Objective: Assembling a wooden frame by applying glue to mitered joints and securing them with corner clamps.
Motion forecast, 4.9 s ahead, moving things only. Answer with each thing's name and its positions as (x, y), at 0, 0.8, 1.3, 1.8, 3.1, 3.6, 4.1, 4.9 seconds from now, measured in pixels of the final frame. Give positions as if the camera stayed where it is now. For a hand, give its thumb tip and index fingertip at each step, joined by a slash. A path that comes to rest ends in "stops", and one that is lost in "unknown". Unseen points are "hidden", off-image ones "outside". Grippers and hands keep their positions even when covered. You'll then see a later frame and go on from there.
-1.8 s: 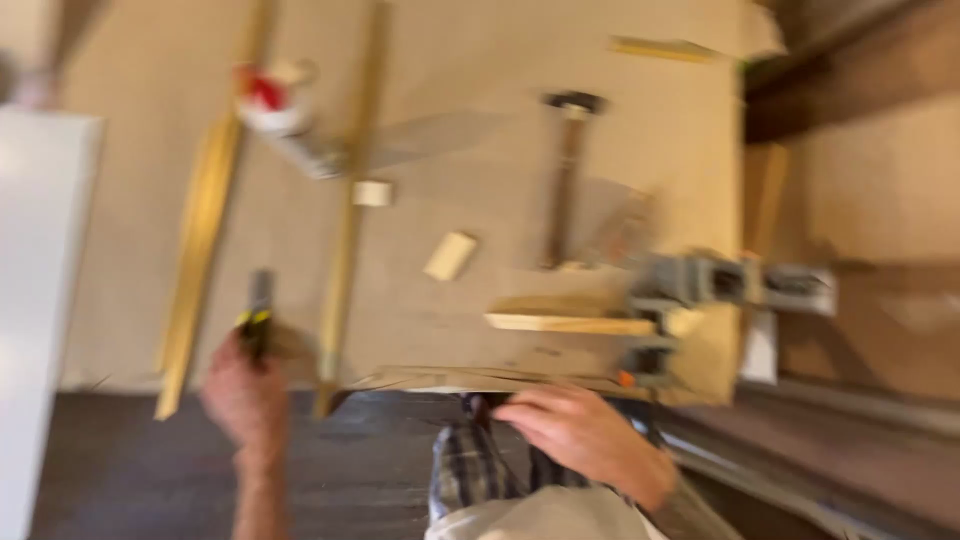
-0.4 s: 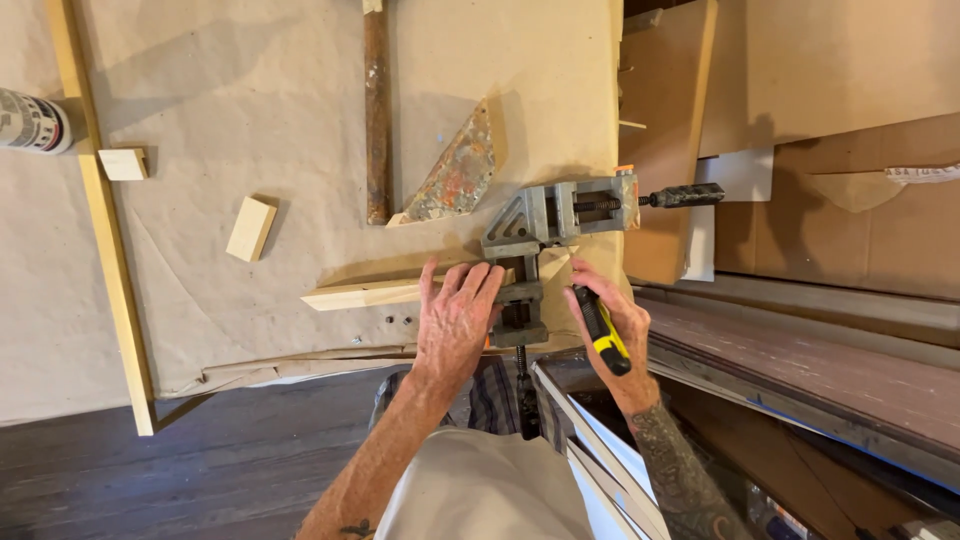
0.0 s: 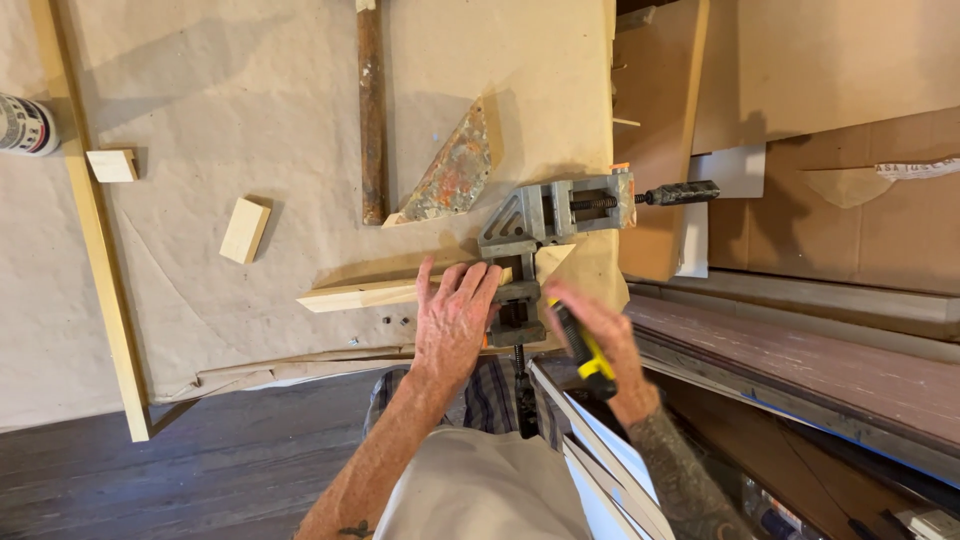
yellow and black utility knife: (579, 343) (598, 330) (589, 349) (674, 347) outside (18, 337) stops
left hand: (489, 308)/(492, 275) (490, 309)/(493, 276) (489, 308)/(492, 276) (515, 337)/(509, 283) outside outside outside outside
right hand: (539, 325)/(536, 295) (563, 311)/(560, 285) (567, 331)/(555, 310) (632, 332)/(620, 320) (2, 506)/outside (49, 336)/outside outside outside

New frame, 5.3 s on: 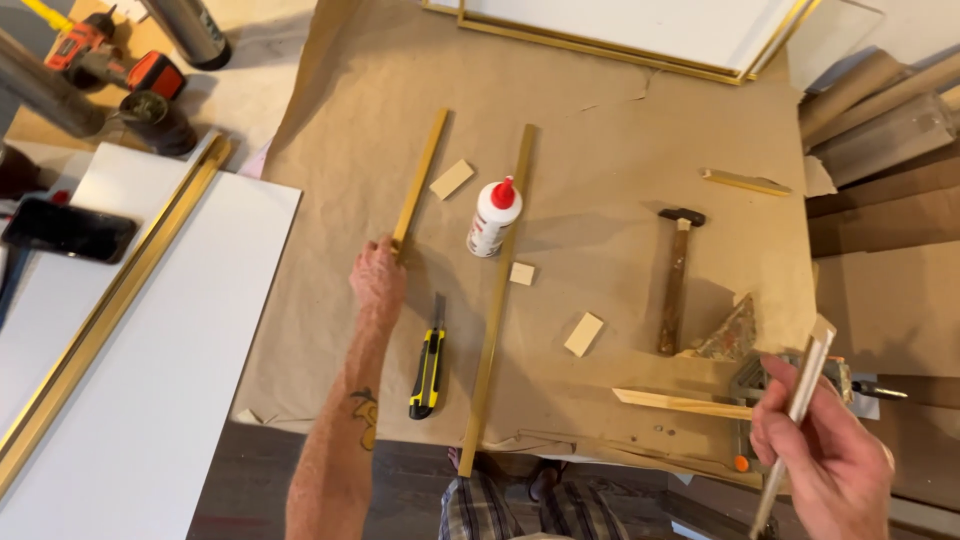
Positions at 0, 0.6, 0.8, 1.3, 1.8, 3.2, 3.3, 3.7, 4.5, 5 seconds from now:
short gold and white frame molding: (790, 428) outside outside outside (955, 410) outside outside outside outside outside
long gold and white frame molding: (393, 255) (302, 274) (370, 315) (760, 423) (817, 497) outside outside outside outside outside
left hand: (391, 263)/(396, 249) (308, 284)/(297, 262) (349, 330)/(356, 306) (734, 476)/(772, 485) outside outside outside outside outside outside
right hand: (766, 420)/(771, 362) outside/(927, 380) outside/(947, 435) (863, 457)/(825, 396) (876, 478)/(830, 423) (873, 539)/(853, 507) outside/(858, 512) outside outside outside

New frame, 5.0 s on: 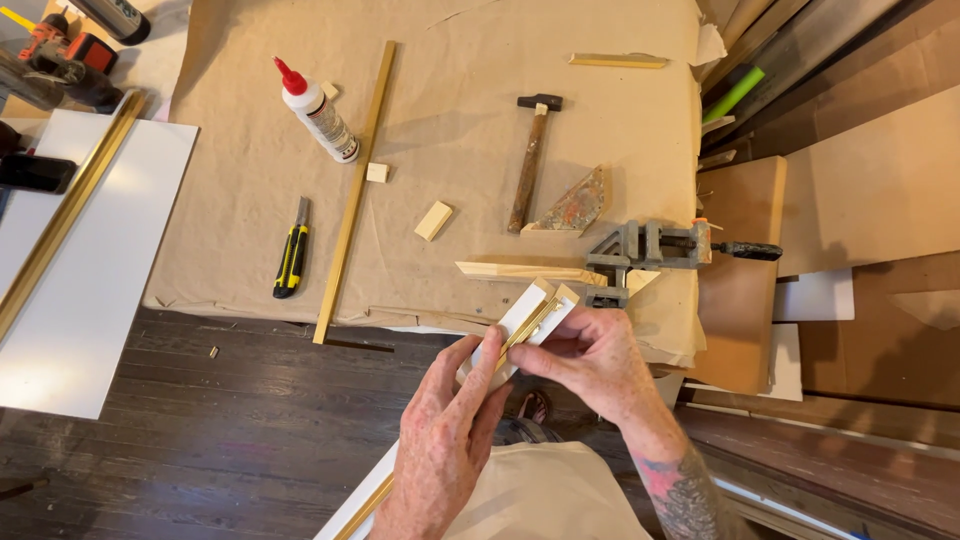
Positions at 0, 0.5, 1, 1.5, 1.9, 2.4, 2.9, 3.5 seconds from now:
short gold and white frame molding: (478, 403) (465, 425) (467, 433) (468, 436) (468, 441) stops
long gold and white frame molding: (406, 453) (389, 471) (390, 478) (393, 481) (391, 483) (390, 484) (389, 481) (391, 491)
left hand: (499, 386)/(494, 330) (496, 404)/(493, 342) (502, 413)/(499, 354) (502, 418)/(500, 356) (504, 421)/(502, 359) (503, 423)/(499, 355) (501, 427)/(504, 359) (490, 438)/(483, 383)
right hand: (513, 356)/(507, 329) (540, 385)/(536, 367) (539, 378)/(533, 366) (573, 371)/(572, 356) (549, 391)/(541, 370) (588, 340)/(579, 325) (526, 403)/(521, 389) (538, 387)/(535, 362)

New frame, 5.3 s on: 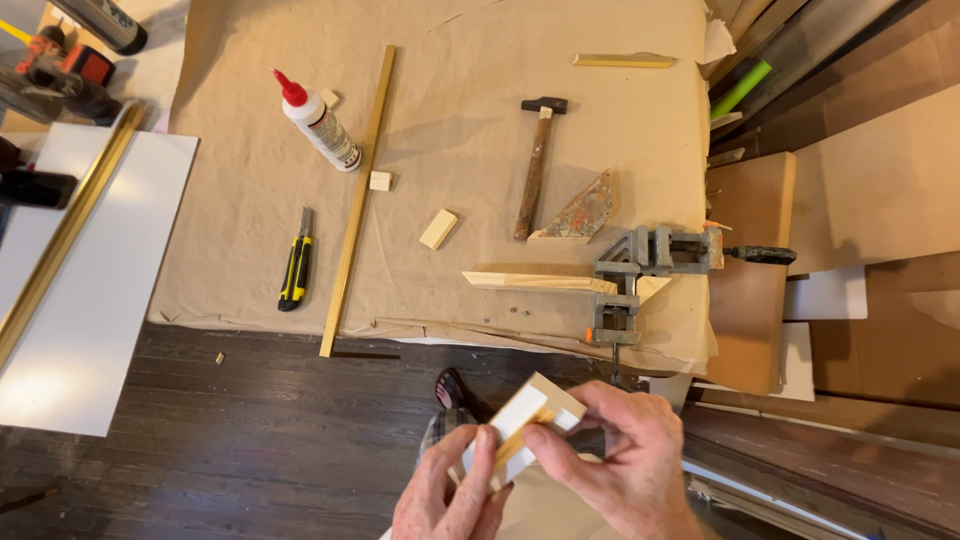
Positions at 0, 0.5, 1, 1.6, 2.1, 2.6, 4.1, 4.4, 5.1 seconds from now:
short gold and white frame molding: (497, 480) (351, 440) (261, 406) (235, 346) (230, 366) (234, 375) (238, 387) (241, 386) (276, 375)
long gold and white frame molding: (447, 486) (326, 449) (234, 415) (201, 368) (186, 377) (183, 385) (185, 394) (188, 393) (226, 382)
white glue bottle with red nozzle: (319, 126) (319, 126) (298, 130) (505, 1) (275, 25) (277, 45) (285, 54) (294, 47) outside
left hand: (495, 470)/(483, 431) (350, 458)/(321, 420) (261, 412)/(234, 390) (257, 345)/(233, 291) (280, 353)/(254, 297) (285, 368)/(254, 305) (286, 383)/(261, 324) (291, 381)/(267, 323) (305, 373)/(294, 318)
right hand: (525, 431)/(553, 438) (391, 169)/(343, 196) (316, 104)/(301, 110) (342, 129)/(358, 120) outside outside/(269, 8) outside/(275, 20) outside/(280, 17) outside

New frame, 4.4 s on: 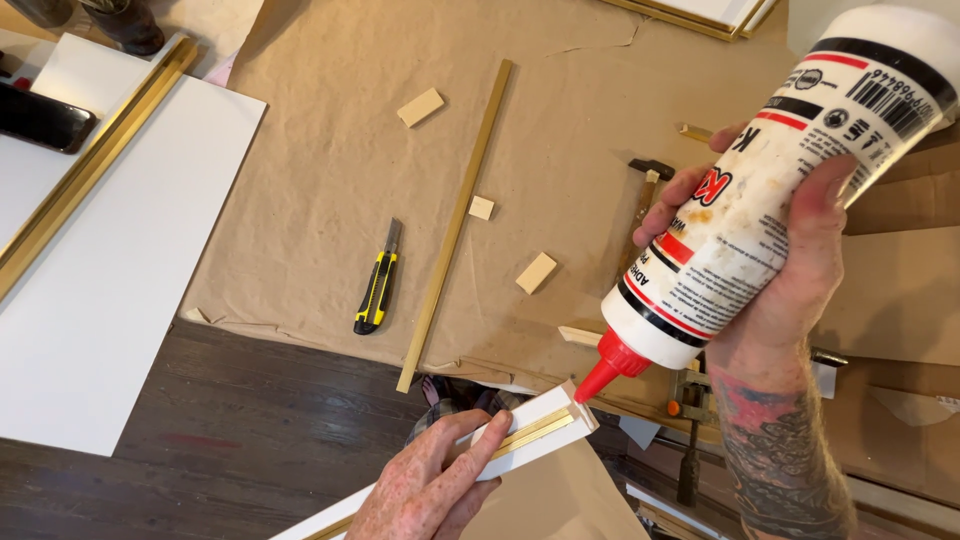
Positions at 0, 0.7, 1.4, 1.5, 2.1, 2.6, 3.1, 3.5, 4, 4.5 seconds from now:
short gold and white frame molding: (453, 484) (458, 459) (442, 457) (442, 453) (492, 523) outside outside stops
long gold and white frame molding: (387, 486) (399, 461) (404, 454) (403, 449) (432, 518) outside outside outside outside outside
white glue bottle with red nozzle: (770, 202) (713, 89) (562, 135) (562, 132) (556, 152) stops
left hand: (493, 476)/(497, 418) (476, 453)/(488, 398) (456, 477)/(436, 414) (452, 479)/(440, 401) (516, 523)/(544, 453) outside outside stops
right hand: (838, 175)/(724, 147) (767, 36)/(705, 45) (569, 165)/(541, 159) (536, 166)/(533, 163) (685, 441)/(636, 422) outside outside outside outside outside

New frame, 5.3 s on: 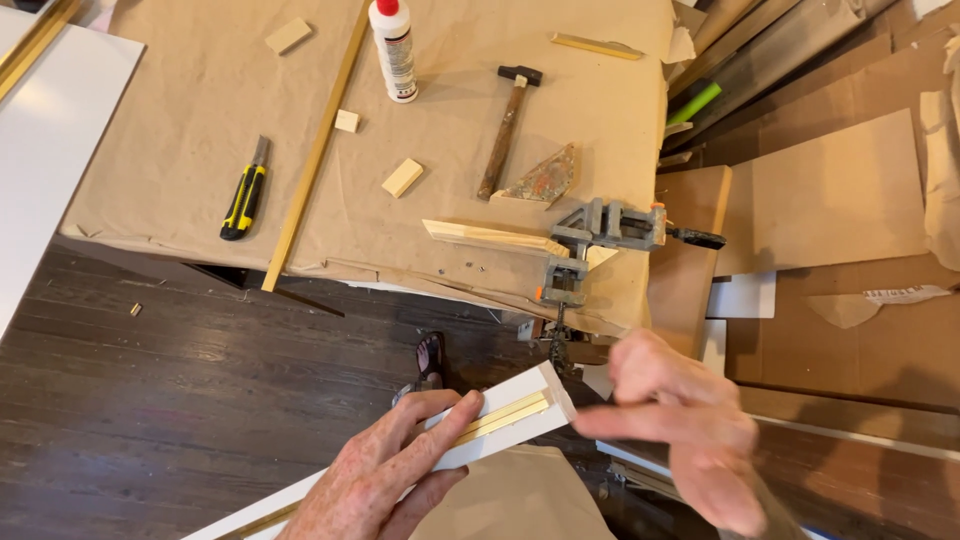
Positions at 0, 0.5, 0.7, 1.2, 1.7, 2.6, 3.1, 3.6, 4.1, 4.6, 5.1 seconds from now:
short gold and white frame molding: (423, 478) (432, 463) (436, 461) (457, 462) (464, 469) (460, 412) (490, 316) (551, 254) (528, 193) (484, 229) (483, 233)
long gold and white frame molding: (354, 467) (365, 459) (369, 457) (388, 461) (402, 459) (426, 399) (315, 206) (485, 50) (611, 52) (616, 114) (608, 107)
left hand: (461, 472)/(474, 396) (467, 435)/(475, 381) (471, 435)/(480, 378) (485, 451)/(496, 383) (487, 470)/(500, 388) (451, 413)/(480, 357) (587, 358)/(598, 362) (593, 328)/(609, 320) (554, 234)/(569, 224) (508, 243)/(525, 240) (527, 251)/(521, 247)
right hand: (741, 492)/(591, 419) (635, 441)/(564, 356) (651, 456)/(573, 356) (661, 430)/(563, 343) (716, 423)/(603, 370) (578, 340)/(556, 324) (574, 286)/(566, 193) (548, 234)/(551, 149) (615, 116)/(647, 58) (612, 131)/(637, 97) (602, 131)/(626, 95)

